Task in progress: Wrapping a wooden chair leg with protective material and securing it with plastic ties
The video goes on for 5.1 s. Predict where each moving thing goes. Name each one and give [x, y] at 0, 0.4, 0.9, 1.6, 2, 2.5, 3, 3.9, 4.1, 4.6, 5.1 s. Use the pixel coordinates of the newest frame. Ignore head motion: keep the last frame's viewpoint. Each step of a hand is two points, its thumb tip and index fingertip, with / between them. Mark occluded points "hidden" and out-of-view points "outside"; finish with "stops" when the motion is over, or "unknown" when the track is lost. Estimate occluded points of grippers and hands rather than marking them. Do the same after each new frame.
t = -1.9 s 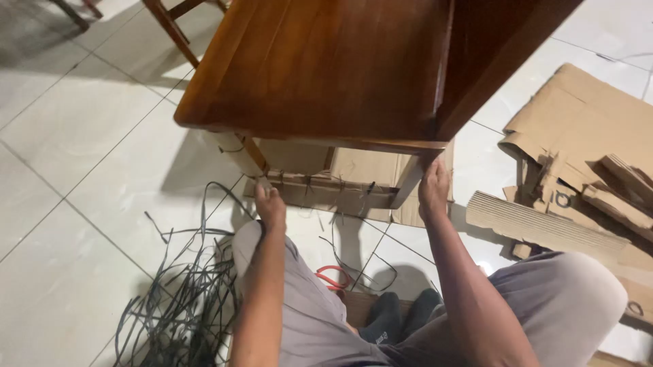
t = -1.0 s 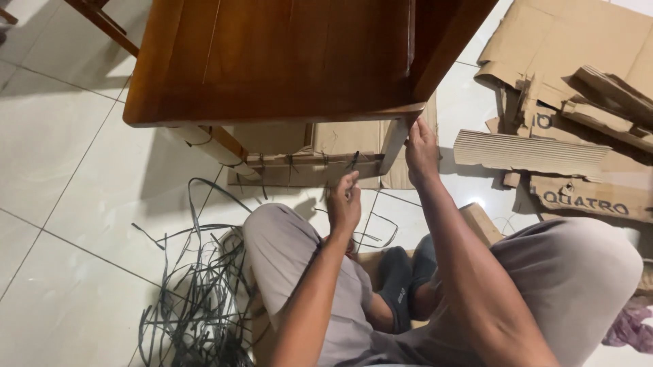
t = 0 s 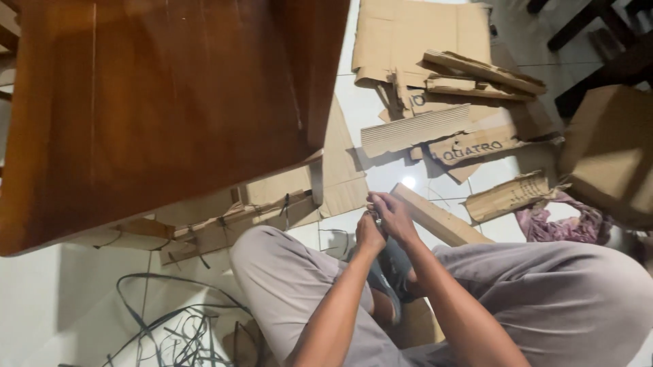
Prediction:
corrugated cardboard strip: [416, 131] [416, 131] [416, 131] [416, 131] [420, 116] [414, 119] [403, 202] [345, 178] [315, 166] [292, 159] [290, 157]
left hand: [383, 225]/[381, 222] [391, 235]/[389, 228] [377, 239]/[378, 234] [367, 182]/[364, 176] [370, 161]/[362, 156] [345, 154]/[344, 144] [348, 189]/[358, 190] [354, 196]/[343, 176] [330, 182]/[326, 176] [304, 171]/[298, 161] [302, 169]/[290, 162]
right hand: [373, 197]/[367, 194] [390, 214]/[388, 214] [381, 223]/[377, 223] [381, 214]/[377, 213] [380, 196]/[376, 196] [400, 174]/[404, 168] [375, 205]/[393, 198] [341, 179]/[349, 170] [319, 182]/[336, 157] [305, 169]/[317, 142] [306, 174]/[315, 146]

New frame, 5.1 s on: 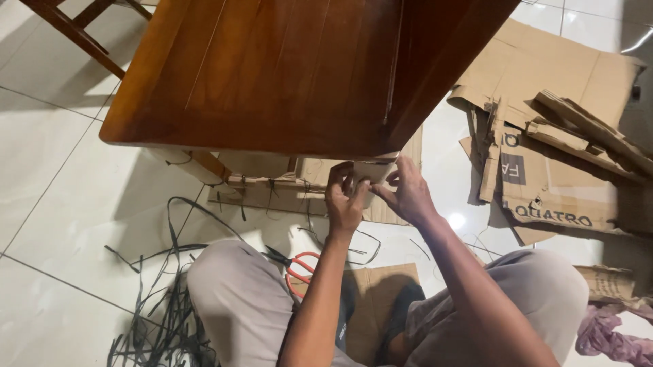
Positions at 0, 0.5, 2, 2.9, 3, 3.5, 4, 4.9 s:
corrugated cardboard strip: [372, 174] [375, 171] [372, 170] [378, 164] stops
black plastic tie: [373, 254] [373, 254] [378, 227] [389, 182] [388, 190] hidden hidden [357, 167]
left hand: [367, 180]/[358, 169] [404, 173]/[379, 155] [399, 167]/[392, 167] [393, 170]/[387, 147] [388, 171]/[381, 146] [377, 180]/[377, 148] [372, 173]/[374, 149] [350, 163]/[349, 160]
right hand: [369, 185]/[387, 160] [372, 193]/[376, 161] [391, 210]/[393, 208] [391, 157]/[381, 140] [392, 166]/[384, 143] [358, 169]/[382, 139] [356, 165]/[384, 140] [358, 169]/[379, 144]

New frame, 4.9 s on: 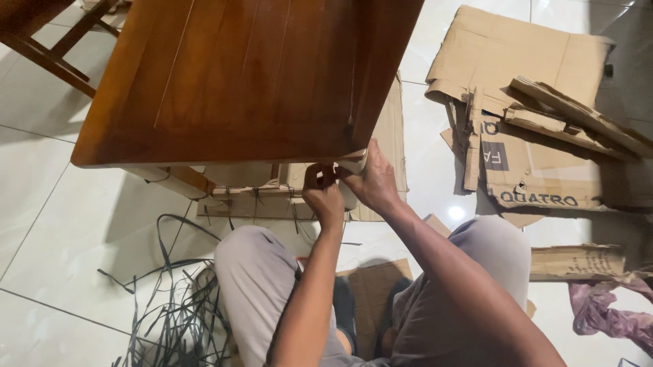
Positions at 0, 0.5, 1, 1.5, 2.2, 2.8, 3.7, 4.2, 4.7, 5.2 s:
black plastic tie: [335, 170] [345, 179] [357, 176] [363, 181] [353, 175] [354, 175] [357, 180] [354, 184] [350, 189] [347, 191]
left hand: [329, 167]/[328, 164] [344, 188]/[350, 188] [370, 193]/[373, 193] [372, 196]/[375, 198] [375, 197]/[373, 203] [357, 177]/[360, 183] [351, 175]/[357, 178] [351, 175]/[356, 178] [347, 177]/[351, 189] [351, 174]/[353, 181]
right hand: [334, 173]/[353, 146] [341, 177]/[357, 142] [359, 179]/[367, 156] [368, 180]/[365, 176] [361, 188]/[360, 186] [365, 192]/[362, 187] [370, 191]/[369, 188] [363, 207]/[359, 202] [361, 208]/[361, 206] [361, 219]/[361, 218]

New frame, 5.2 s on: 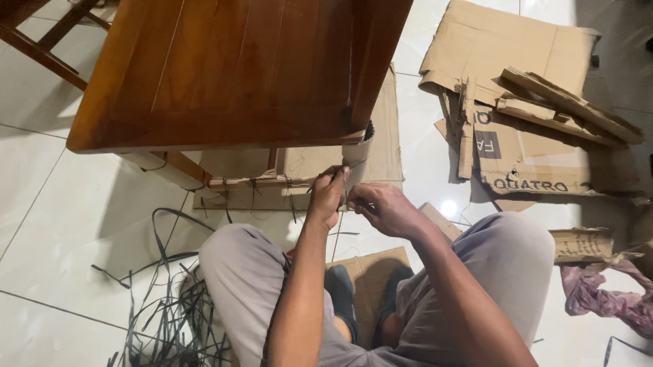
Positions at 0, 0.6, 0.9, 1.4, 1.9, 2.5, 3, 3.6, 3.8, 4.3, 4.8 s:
black plastic tie: [344, 181] [341, 171] [343, 166] [357, 164] [356, 161] [351, 163] stops
left hand: [347, 165]/[349, 172] [344, 166]/[341, 159] [332, 162]/[334, 153] [337, 167]/[334, 166] [335, 166]/[334, 169] [347, 167]/[347, 171] [353, 167]/[356, 171] [346, 171]/[351, 174] [346, 176]/[352, 178] [348, 171]/[352, 173] [343, 168]/[349, 168]
right hand: [358, 208]/[358, 208] [354, 205]/[356, 205] [370, 200]/[367, 200] [387, 189]/[383, 187] [383, 178]/[379, 176] [374, 186]/[364, 184] [362, 179]/[361, 165] [359, 175]/[355, 170] [360, 176]/[354, 171] [355, 173]/[357, 170] [357, 169]/[357, 173]

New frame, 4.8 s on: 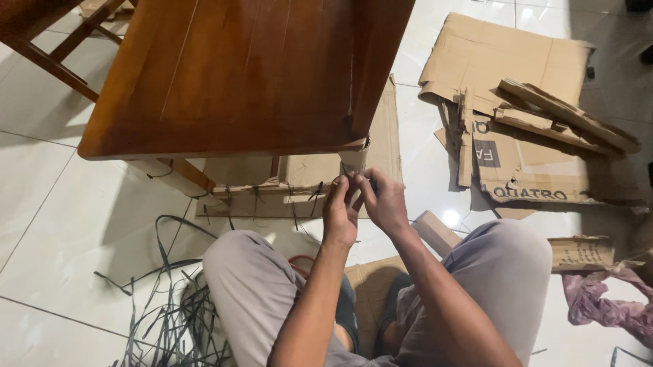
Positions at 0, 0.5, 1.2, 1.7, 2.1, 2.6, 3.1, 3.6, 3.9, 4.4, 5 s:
left hand: [343, 176]/[349, 176] [353, 180]/[355, 178] [339, 179]/[340, 186] [326, 168]/[328, 174] [327, 160]/[323, 167] [324, 161]/[321, 168] [321, 161]/[324, 168] [337, 167]/[347, 176] [355, 164]/[356, 163] [353, 172]/[359, 163] [351, 168]/[352, 159]
right hand: [357, 177]/[357, 181] [356, 181]/[357, 175] [367, 176]/[366, 172] [368, 157]/[367, 154] [371, 159]/[366, 159] [371, 168]/[369, 165] [370, 172]/[362, 168] [357, 179]/[352, 172] [355, 170]/[357, 169] stops

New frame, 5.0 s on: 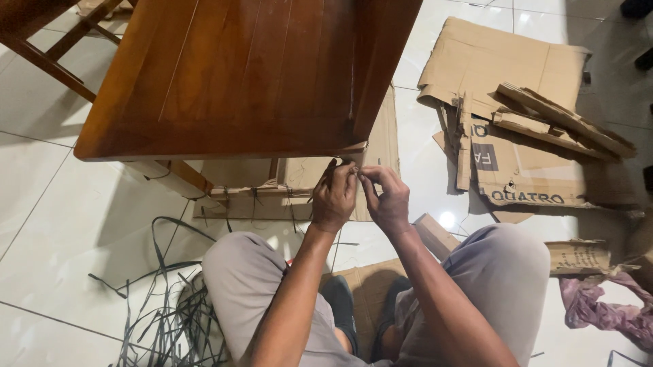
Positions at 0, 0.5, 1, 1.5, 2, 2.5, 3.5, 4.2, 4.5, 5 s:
left hand: [353, 173]/[354, 164] [353, 173]/[352, 165] [354, 172]/[352, 165] [350, 173]/[351, 165] [353, 185]/[356, 178] [350, 182]/[353, 180] [347, 176]/[347, 173] [343, 172]/[343, 172] [342, 174]/[343, 172] [347, 174]/[348, 174]
right hand: [361, 174]/[360, 173] [367, 173]/[364, 171] [363, 174]/[360, 171] [358, 179]/[357, 175] [359, 183]/[355, 181] [357, 182]/[356, 179] [364, 182]/[359, 175] [366, 188]/[358, 183] [364, 191]/[355, 187] [372, 184]/[364, 179]

